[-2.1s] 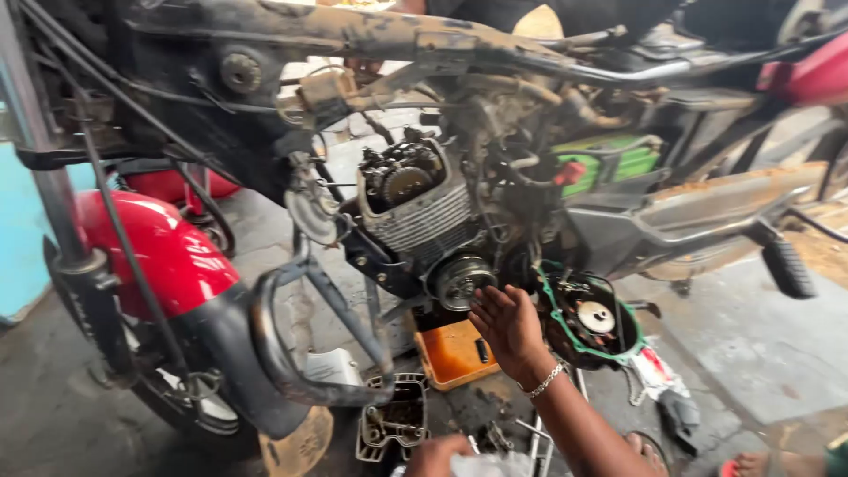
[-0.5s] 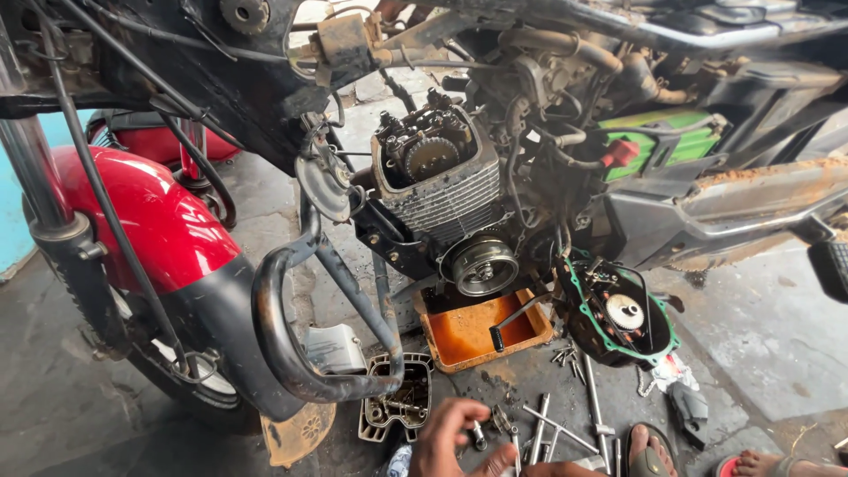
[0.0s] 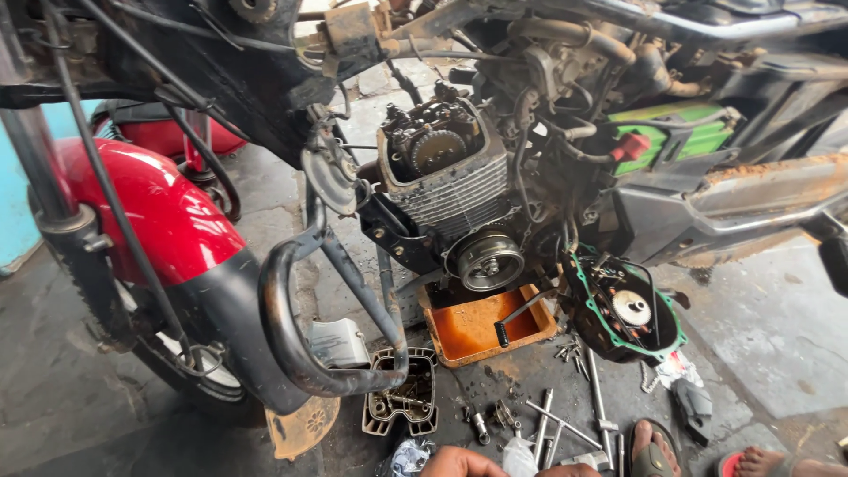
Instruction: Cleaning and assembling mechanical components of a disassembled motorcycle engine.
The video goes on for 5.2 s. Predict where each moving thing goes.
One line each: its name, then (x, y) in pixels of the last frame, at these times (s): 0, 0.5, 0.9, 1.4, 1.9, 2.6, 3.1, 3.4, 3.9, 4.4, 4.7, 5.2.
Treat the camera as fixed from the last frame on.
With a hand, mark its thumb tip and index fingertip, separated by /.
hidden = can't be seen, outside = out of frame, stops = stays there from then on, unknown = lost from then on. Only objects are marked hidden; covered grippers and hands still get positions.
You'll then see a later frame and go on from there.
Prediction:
clear plastic bag: (518, 458) (494, 446) (495, 452) (486, 459) (505, 440) (506, 442) (512, 444) (515, 432) (525, 441) (517, 455) (497, 424) hidden
bubble wrap piece: hidden hidden hidden hidden hidden hidden hidden hidden hidden hidden (577, 407) (542, 421)
left hand: (502, 475)/outside (498, 459)/(462, 471) (479, 470)/(465, 469) (472, 437)/(460, 423) (486, 445)/(477, 437) (482, 403)/(468, 407) (497, 437)/(509, 413) (482, 406)/(493, 408) (487, 413)/(495, 407) (477, 415)/(489, 415) (443, 398)/(454, 399) (533, 435)/(532, 409)

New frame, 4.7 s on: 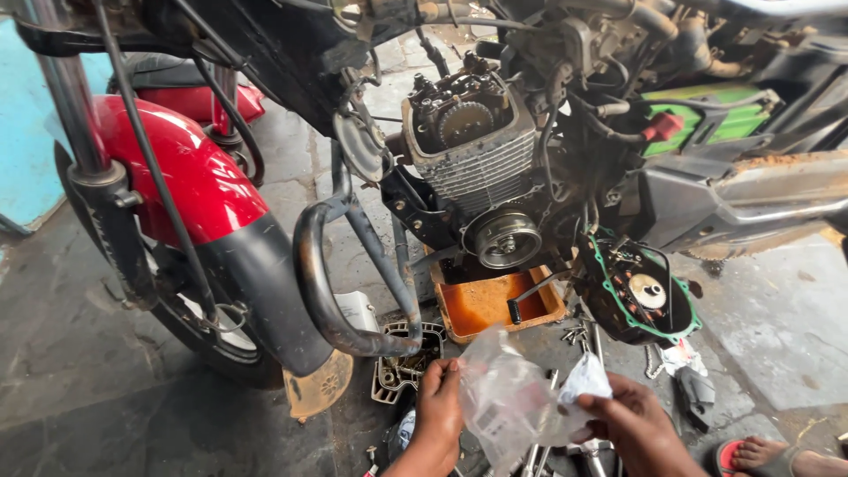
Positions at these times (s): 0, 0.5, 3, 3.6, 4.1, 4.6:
clear plastic bag: (504, 395) hidden (453, 428) stops
bubble wrap piece: (583, 384) (547, 388) (472, 393) (501, 415) (510, 429) (529, 410)
left hand: (453, 366)/(464, 368) (540, 398)/(540, 378) (480, 418)/(449, 402) (512, 457)/(499, 371) (519, 475)/(504, 368) (502, 433)/(489, 359)
right hand: (584, 401)/(574, 382) (552, 416)/(558, 384) (645, 423)/(635, 433) (541, 454)/(544, 448) (534, 458)/(529, 443) (553, 433)/(548, 421)

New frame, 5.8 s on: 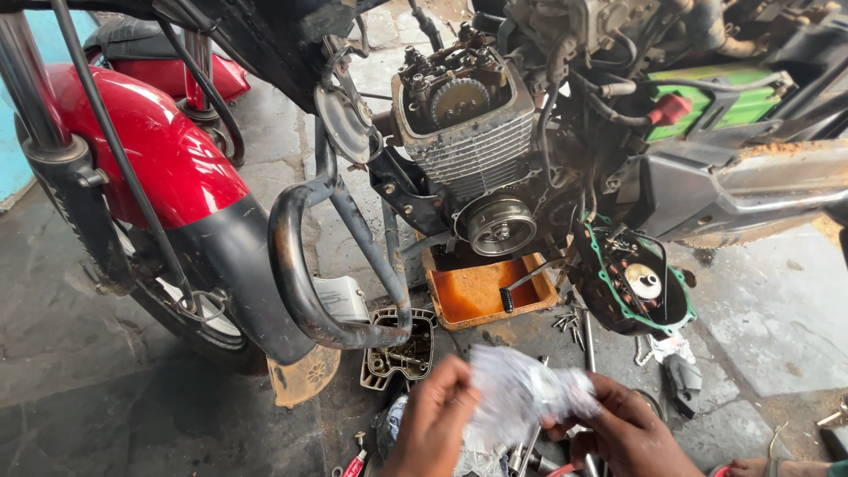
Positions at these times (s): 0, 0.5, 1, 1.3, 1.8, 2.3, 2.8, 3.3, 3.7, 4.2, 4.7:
bubble wrap piece: (514, 395) (473, 349) (560, 462) stops
silver metal chain tensioner: (572, 395) (542, 396) (538, 416) (525, 421) (515, 408) (498, 394) (501, 395) (494, 400) (487, 389) (471, 369) (460, 368)
left hand: (476, 393)/(470, 402) (448, 369)/(442, 370) (540, 459)/(540, 396) (531, 437)/(530, 403) (521, 422)/(510, 384) (492, 385)/(496, 363) (505, 398)/(502, 371) (491, 389)/(494, 372) (486, 379)/(487, 364) (472, 344)/(471, 354) (473, 357)/(467, 357)
right hand: (576, 393)/(553, 387) (578, 383)/(561, 394) (564, 422)/(560, 408) (580, 380)/(564, 376) (560, 405)/(551, 393) (527, 465)/(527, 410) (539, 466)/(518, 420) (528, 433)/(532, 413) (547, 413)/(546, 400) (494, 421)/(493, 415) (483, 432)/(483, 435)

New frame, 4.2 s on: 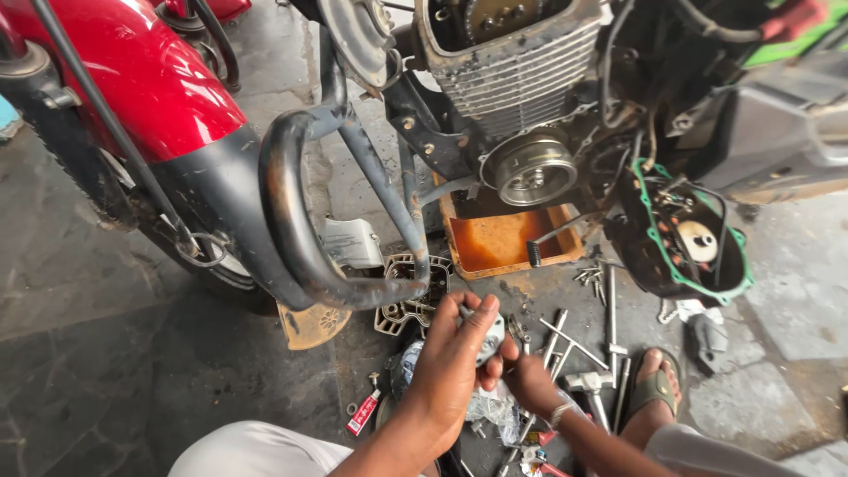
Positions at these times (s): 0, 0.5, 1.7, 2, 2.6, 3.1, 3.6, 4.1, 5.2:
silver metal chain tensioner: (485, 334) (472, 326) (500, 327) (504, 323) (521, 318) (519, 312) (509, 307) (523, 312) (537, 328)
yellow-handled screwdriver: hidden hidden hidden hidden (568, 376) (562, 362) (539, 356) (544, 359) (571, 383)
left hand: (488, 307)/(485, 316) (486, 316)/(479, 313) (491, 284)/(507, 321) (498, 279)/(506, 314) (526, 288)/(525, 304) (536, 292)/(523, 301) (538, 301)/(517, 294) (558, 313)/(532, 294) (581, 342)/(543, 305)
right hand: (501, 371)/(500, 365) (488, 378)/(487, 380) (544, 447)/(543, 441) (541, 440)/(546, 439) (570, 397)/(586, 377) (573, 384)/(581, 356) (547, 366)/(530, 376) (546, 360)/(527, 365) (547, 366)/(551, 358)

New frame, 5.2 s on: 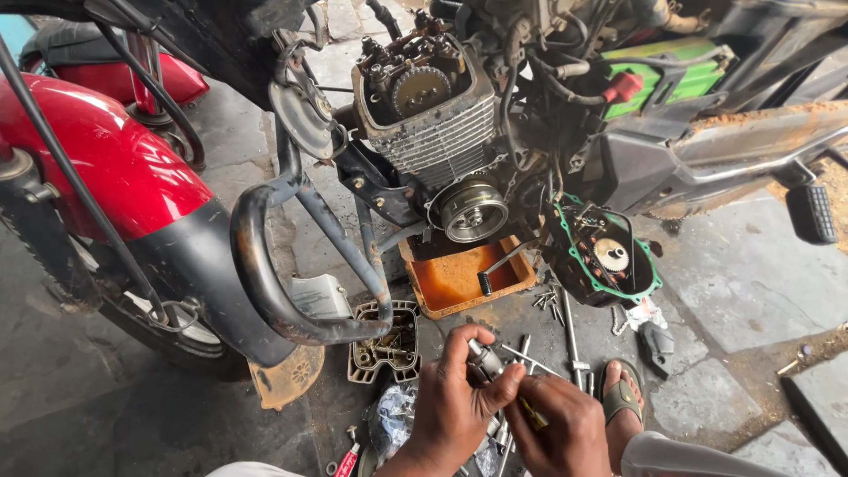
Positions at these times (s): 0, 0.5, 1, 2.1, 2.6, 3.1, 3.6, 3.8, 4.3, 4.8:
silver metal chain tensioner: (486, 363) (490, 367) (496, 369) (511, 367) (523, 387) (499, 369) (469, 347) (469, 343) (477, 350) (479, 349)
yellow-handled screwdriver: (529, 411) (522, 421) hidden hidden hidden (546, 432) (533, 380) (537, 411) (528, 409) (508, 384)
left hand: (522, 369)/(491, 341) (527, 377)/(497, 347) (529, 374)/(498, 342) (550, 381)/(519, 337) (546, 419)/(520, 363) (524, 376)/(500, 346) (449, 313)/(474, 333) (449, 312)/(475, 333) (463, 318)/(484, 337) (497, 342)/(485, 336)
right hand: (505, 398)/(509, 389) (518, 392)/(511, 414) (516, 396)/(513, 384) (529, 394)/(527, 378) (542, 407)/(531, 406) (503, 401)/(511, 397) (533, 409)/(524, 387) (538, 413)/(541, 377) (510, 400)/(509, 380) (505, 394)/(509, 383)

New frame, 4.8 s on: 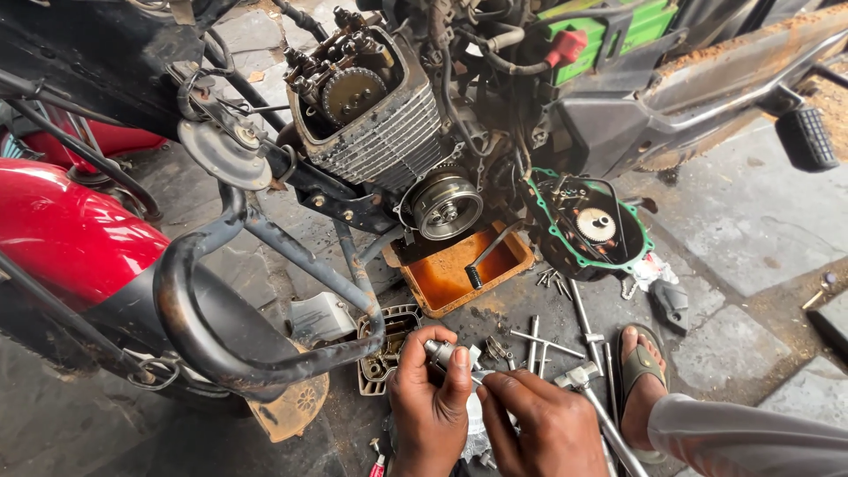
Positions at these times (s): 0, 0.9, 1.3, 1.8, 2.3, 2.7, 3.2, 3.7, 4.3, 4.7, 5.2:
silver metal chain tensioner: (450, 358) (467, 398) (452, 371) (465, 391) (446, 383) (451, 377) (451, 355) (431, 337) (441, 351) (427, 353) (432, 353)
yellow-handled screwdriver: (485, 388) (519, 448) (524, 414) (518, 451) (503, 455) (488, 427) (470, 393) (452, 360) (455, 375) (458, 389) (453, 381)
left hand: (465, 348)/(457, 343) (484, 414)/(463, 368) (475, 374)/(446, 344) (486, 409)/(464, 361) (463, 398)/(444, 351) (475, 387)/(445, 349) (469, 345)/(446, 331) (429, 320)/(438, 323) (421, 325)/(441, 352) (402, 322)/(431, 354) (417, 334)/(439, 340)
right hand: (484, 399)/(486, 386) (499, 435)/(488, 437) (474, 418)/(476, 408) (496, 418)/(487, 427) (476, 422)/(474, 415) (471, 406)/(474, 389) (476, 380)/(477, 365) (455, 374)/(457, 372) (457, 384)/(467, 392) (456, 401)/(473, 412) (450, 398)/(473, 410)

